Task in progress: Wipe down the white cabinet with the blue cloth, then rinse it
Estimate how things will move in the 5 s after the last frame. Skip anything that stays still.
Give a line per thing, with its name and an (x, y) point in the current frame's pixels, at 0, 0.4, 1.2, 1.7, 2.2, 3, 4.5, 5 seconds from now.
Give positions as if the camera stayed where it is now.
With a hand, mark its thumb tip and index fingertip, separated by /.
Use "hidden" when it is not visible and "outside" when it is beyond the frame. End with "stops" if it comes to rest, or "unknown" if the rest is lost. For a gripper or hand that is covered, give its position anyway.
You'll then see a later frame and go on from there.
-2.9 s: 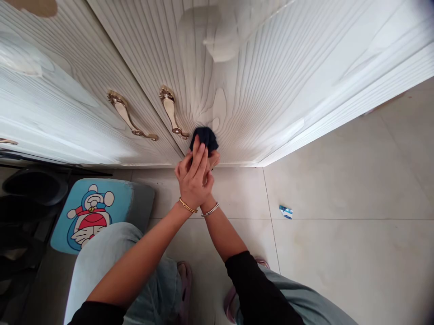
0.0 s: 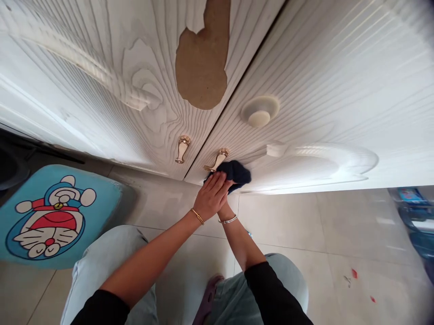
dark blue cloth: (235, 173) (231, 176) (217, 167) (212, 174) (218, 164) (212, 172) (204, 174) (207, 176)
left hand: (226, 191)/(233, 179) (208, 192)/(215, 177) (197, 181)/(212, 170) (195, 189)/(212, 168) (197, 185)/(210, 167) (198, 188)/(210, 165) (190, 191)/(193, 176) (192, 194)/(194, 178)

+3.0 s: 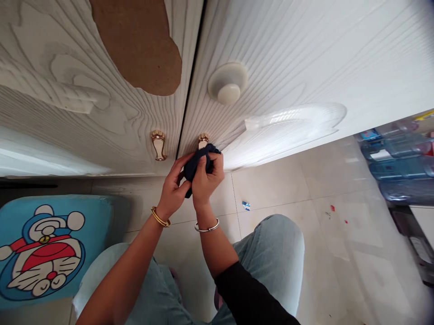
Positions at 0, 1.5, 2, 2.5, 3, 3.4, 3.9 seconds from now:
dark blue cloth: (198, 161) (192, 165) (195, 165) (196, 184) (152, 172) (153, 159) (165, 158)
left hand: (189, 180)/(194, 155) (182, 185)/(181, 169) (185, 186)/(183, 171) (174, 188)/(174, 182) (132, 172)/(127, 156) (161, 151)/(152, 148) (148, 136)/(151, 142)
right hand: (205, 152)/(202, 160) (195, 165)/(196, 166) (198, 161)/(198, 164) (195, 185)/(205, 190) (177, 203)/(187, 198) (172, 179)/(184, 161) (185, 189)/(192, 174)

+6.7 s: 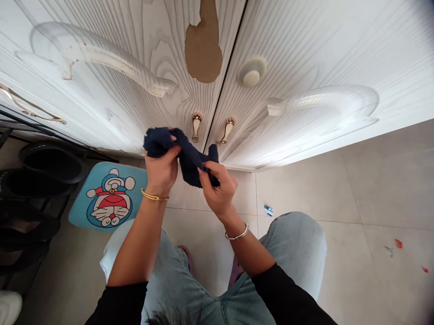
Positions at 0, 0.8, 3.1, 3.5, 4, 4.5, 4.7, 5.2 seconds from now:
dark blue cloth: (186, 155) (202, 135) (199, 144) (199, 155) (199, 158) (195, 155) (196, 155) (224, 163)
left hand: (184, 143)/(173, 141) (197, 114)/(197, 123) unknown
right hand: (204, 168)/(203, 165) (211, 146)/(217, 151) (203, 164)/(207, 166) (202, 168)/(206, 170) (207, 170)/(211, 171) (197, 170)/(201, 171) (198, 169)/(202, 170) (226, 176)/(231, 179)

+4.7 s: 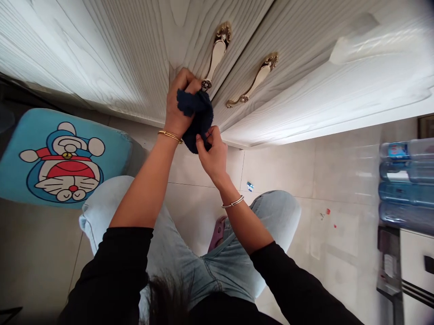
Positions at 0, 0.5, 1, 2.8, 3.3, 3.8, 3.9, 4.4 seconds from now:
dark blue cloth: (197, 116) (232, 131) (228, 129) hidden hidden (242, 105) outside (188, 150)
white cabinet door with peeled brown patch: (132, 41) (132, 41) (132, 41) outside outside outside outside outside
left hand: (206, 83)/(196, 95) (234, 110)/(240, 101) (240, 103)/(235, 105) (190, 96)/(196, 125) (190, 104)/(200, 128) (181, 116)/(193, 138) (184, 112)/(193, 136) (191, 111)/(192, 141)
right hand: (199, 135)/(203, 138) (231, 147)/(235, 152) (238, 145)/(242, 151) unknown

